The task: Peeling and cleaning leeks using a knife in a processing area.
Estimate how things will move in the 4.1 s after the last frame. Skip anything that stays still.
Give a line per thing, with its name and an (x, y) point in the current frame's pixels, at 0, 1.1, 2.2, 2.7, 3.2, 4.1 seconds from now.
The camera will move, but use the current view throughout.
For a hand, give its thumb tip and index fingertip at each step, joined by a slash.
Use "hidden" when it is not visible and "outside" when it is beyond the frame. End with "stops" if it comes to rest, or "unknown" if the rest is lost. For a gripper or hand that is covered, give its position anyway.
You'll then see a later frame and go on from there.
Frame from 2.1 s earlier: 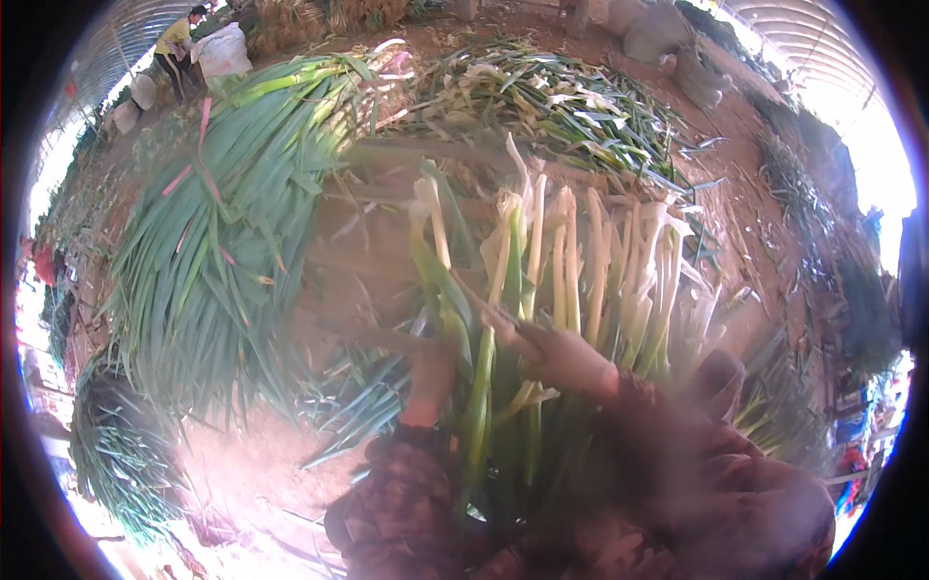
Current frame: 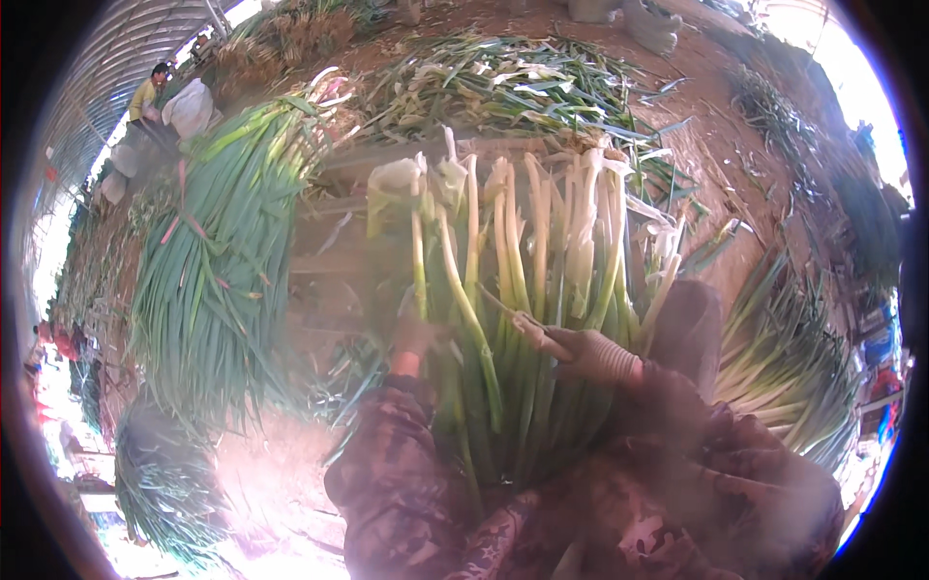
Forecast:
small knife: (525, 323) hidden (591, 289) (591, 289) hidden hidden
bunch of about four leeks: (421, 290) (415, 282) (429, 295) (409, 295) (383, 287) (480, 229)
left hand: (454, 325)/(423, 293) (434, 326)/(434, 304) (432, 312)/(434, 295) (427, 316)/(425, 304) (403, 302)/(400, 290) (520, 302)/(485, 254)
right hand: (566, 364)/(542, 315) (490, 248)/(494, 242) (453, 305)/(459, 291) (467, 295)/(486, 281) (472, 243)/(478, 235) (469, 247)/(464, 238)

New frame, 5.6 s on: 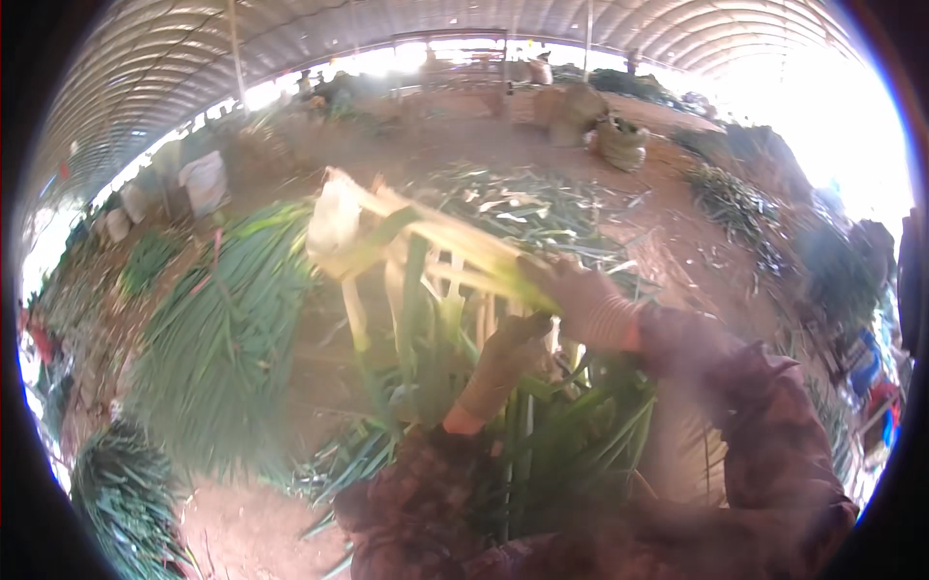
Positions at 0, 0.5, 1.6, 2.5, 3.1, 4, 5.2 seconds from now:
bunch of about four leeks: (486, 261) (513, 289) (610, 336) (574, 375) (571, 394) (555, 423) (574, 389)
left hand: (533, 342)/(539, 332) (387, 270)/(356, 250) (229, 357)/(216, 350) (509, 348)/(516, 333) (385, 341)/(381, 340) (308, 350)/(306, 352) (475, 359)/(474, 360)
right hand: (561, 314)/(526, 257) (613, 329)/(572, 287) (659, 385)/(647, 337) (628, 426)/(605, 381) (617, 433)/(607, 393) (619, 454)/(601, 416) (620, 421)/(604, 407)

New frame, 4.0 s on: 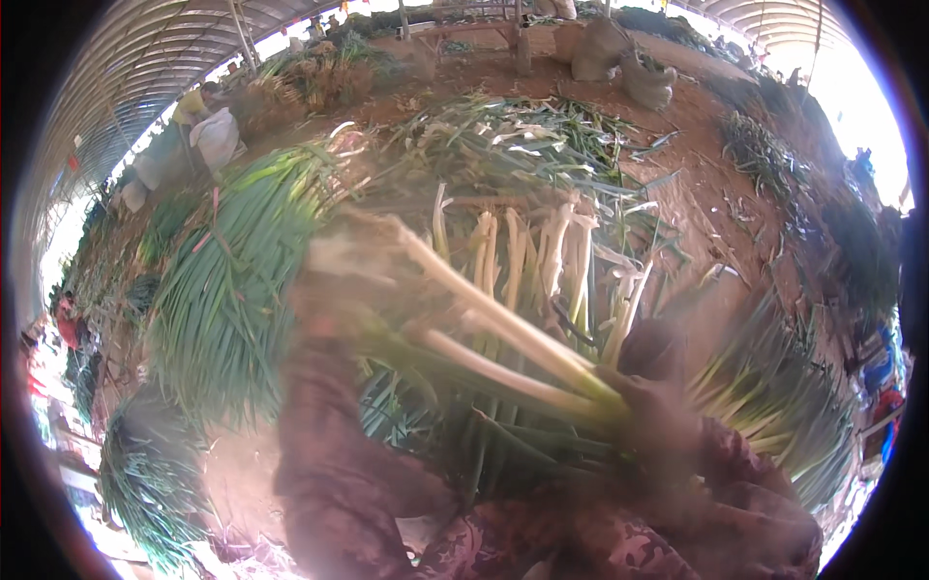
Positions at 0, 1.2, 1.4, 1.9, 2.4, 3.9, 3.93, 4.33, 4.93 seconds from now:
bunch of about four leeks: (549, 370) (578, 333) (579, 359) (535, 303) (493, 323) (532, 332) (529, 337) (554, 351) (801, 476)
left hand: (311, 285)/(310, 286) (477, 293)/(479, 292) (387, 263)/(366, 252) (485, 360)/(481, 283) (513, 365)/(517, 369) (557, 394)/(549, 374) (558, 398)/(550, 377) (505, 291)/(506, 279) (560, 278)/(557, 260)
right hand: (614, 414)/(599, 368) (624, 375)/(609, 356) (627, 394)/(608, 372) (629, 274)/(573, 268) (530, 326)/(531, 302) (555, 402)/(544, 379) (540, 417)/(538, 379) (571, 429)/(571, 371) (761, 510)/(787, 511)

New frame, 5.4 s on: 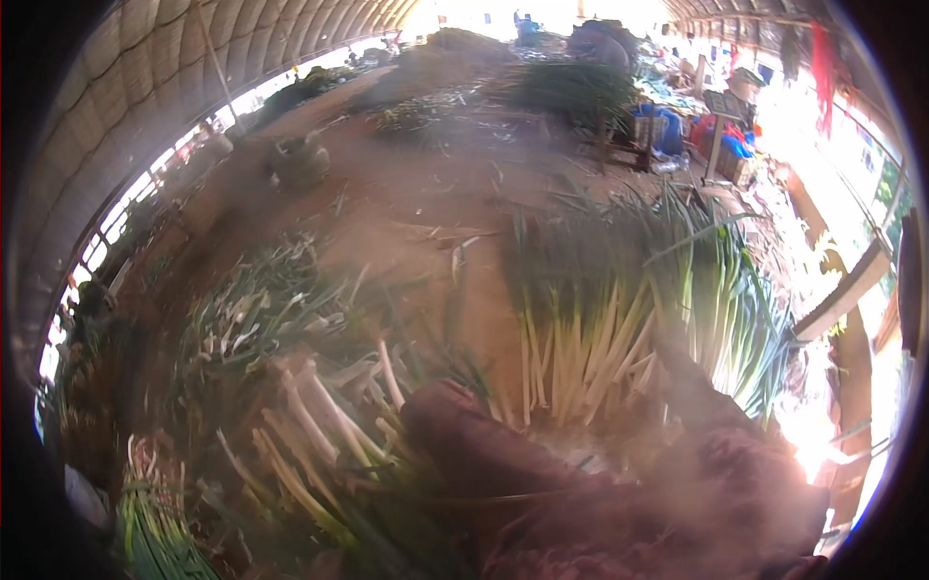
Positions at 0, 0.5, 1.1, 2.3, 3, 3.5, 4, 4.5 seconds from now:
bunch of three leeks: hidden (337, 497) (338, 510) (311, 517) (293, 491) (309, 511) (347, 475) (356, 495)
left hand: (340, 535)/(331, 533) (363, 537)/(353, 532) (353, 554)/(348, 544) (342, 548)/(324, 545) (271, 550)/(235, 554) (174, 519)/(166, 510) (217, 508)/(210, 505) (192, 476)/(187, 469)
right hand: (652, 331)/(668, 310) (443, 149)/(432, 145) (338, 499)/(342, 488) (302, 516)/(313, 513) (309, 535)/(294, 514) (350, 550)/(318, 525) (394, 514)/(368, 495) (406, 531)/(372, 520)

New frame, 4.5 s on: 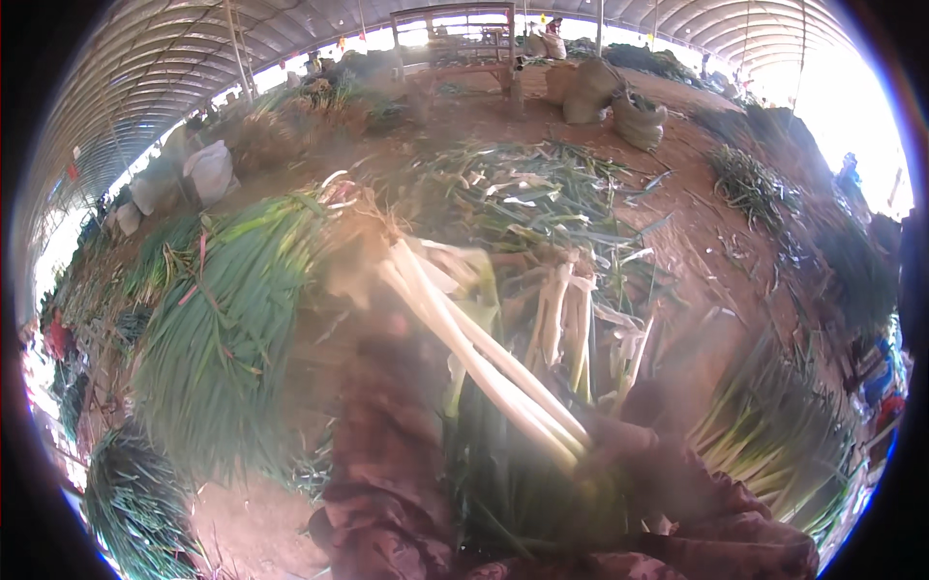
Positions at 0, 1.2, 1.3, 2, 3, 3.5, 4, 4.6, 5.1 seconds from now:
small knife: (559, 393) (559, 393) (559, 393) (559, 393) (559, 393) (559, 393) (559, 393) (538, 393) (596, 378)
bunch of three leeks: (534, 406) (554, 368) (553, 368) (477, 339) (614, 409) (791, 512) (810, 455) hidden hidden
bunch of leeks with papery skins: hidden hidden hidden hidden hidden hidden hidden (478, 365) (450, 382)
left hand: (400, 252)/(398, 244) (511, 222)/(497, 233) (509, 220)/(495, 229) (493, 291)/(494, 293) (624, 438)/(627, 410) (484, 400)/(470, 382) (516, 424)/(496, 414) (479, 401)/(470, 387) (459, 414)/(450, 405)
right hand: (573, 472)/(549, 440) (574, 424)/(562, 391) (577, 427)/(564, 394) (517, 405)/(513, 364) (697, 392)/(697, 378) (773, 524)/(784, 519) (788, 454)/(800, 446) (552, 436)/(549, 398) (595, 385)/(608, 364)

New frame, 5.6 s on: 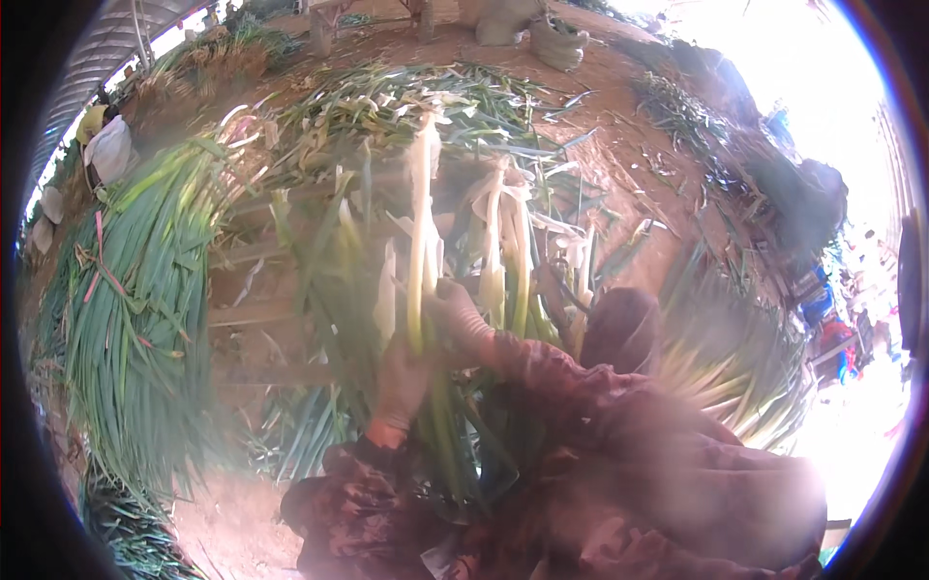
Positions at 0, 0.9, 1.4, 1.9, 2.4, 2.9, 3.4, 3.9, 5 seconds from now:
bunch of leeks with papery skins: (422, 297) (402, 275) (371, 261) (375, 264) (370, 293) (368, 295) (369, 280) (396, 280) (427, 310)
left hand: (432, 347)/(416, 328) (429, 320)/(420, 307) (411, 309)/(399, 298) (413, 313)/(399, 307) (402, 320)/(394, 318) (397, 326)/(390, 321) (395, 321)/(393, 316) (421, 330)/(408, 325) (254, 184)/(243, 167)
right hand: (412, 291)/(417, 292) (473, 297)/(486, 284) (437, 288)/(442, 274) (445, 296)/(451, 293) (454, 280)/(456, 262) (454, 124)/(479, 97) (418, 251)/(418, 265) (412, 307)/(419, 297) (433, 387)/(429, 344)

